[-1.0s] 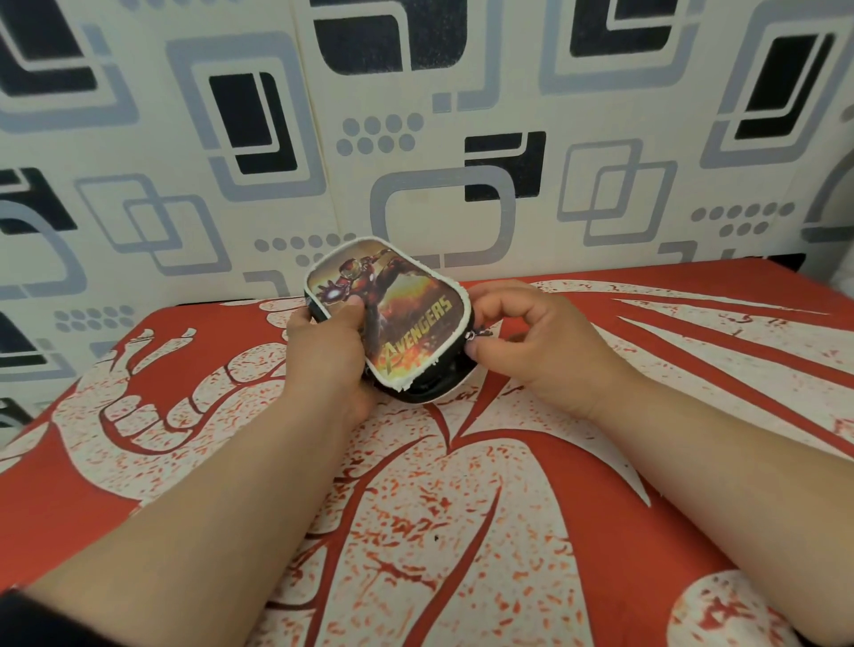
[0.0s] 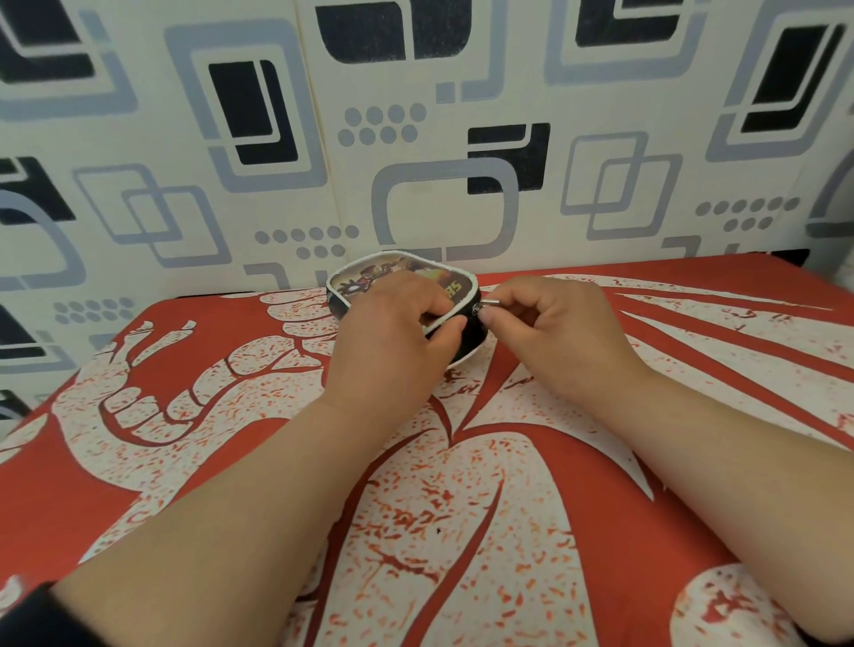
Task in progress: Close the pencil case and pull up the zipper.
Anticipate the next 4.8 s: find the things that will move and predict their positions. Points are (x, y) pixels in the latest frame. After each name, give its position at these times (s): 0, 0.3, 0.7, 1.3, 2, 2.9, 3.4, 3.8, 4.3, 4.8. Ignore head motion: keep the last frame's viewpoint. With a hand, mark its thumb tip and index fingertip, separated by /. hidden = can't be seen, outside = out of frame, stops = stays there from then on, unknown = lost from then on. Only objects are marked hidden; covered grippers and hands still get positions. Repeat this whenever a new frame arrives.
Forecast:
Avengers zippered pencil case: (406, 302) (408, 302) (418, 306) (468, 298) (475, 298) (478, 298) (475, 294) (481, 293) (491, 298) (491, 299)
left hand: (459, 314)/(458, 305) (462, 318)/(460, 317) (470, 327)/(473, 334) (473, 341)/(469, 313) (474, 331)/(466, 329) (499, 336)/(479, 318) (466, 323)/(452, 319) (466, 320)/(459, 321) (469, 327)/(467, 329) (478, 334)/(470, 330)
right hand: (479, 304)/(471, 314) (484, 301)/(488, 320) (499, 291)/(512, 323) (505, 281)/(505, 309) (485, 312)/(495, 320) (504, 296)/(504, 306) (485, 313)/(480, 301) (491, 297)/(497, 316) (529, 277)/(541, 298) (519, 289)/(526, 290)

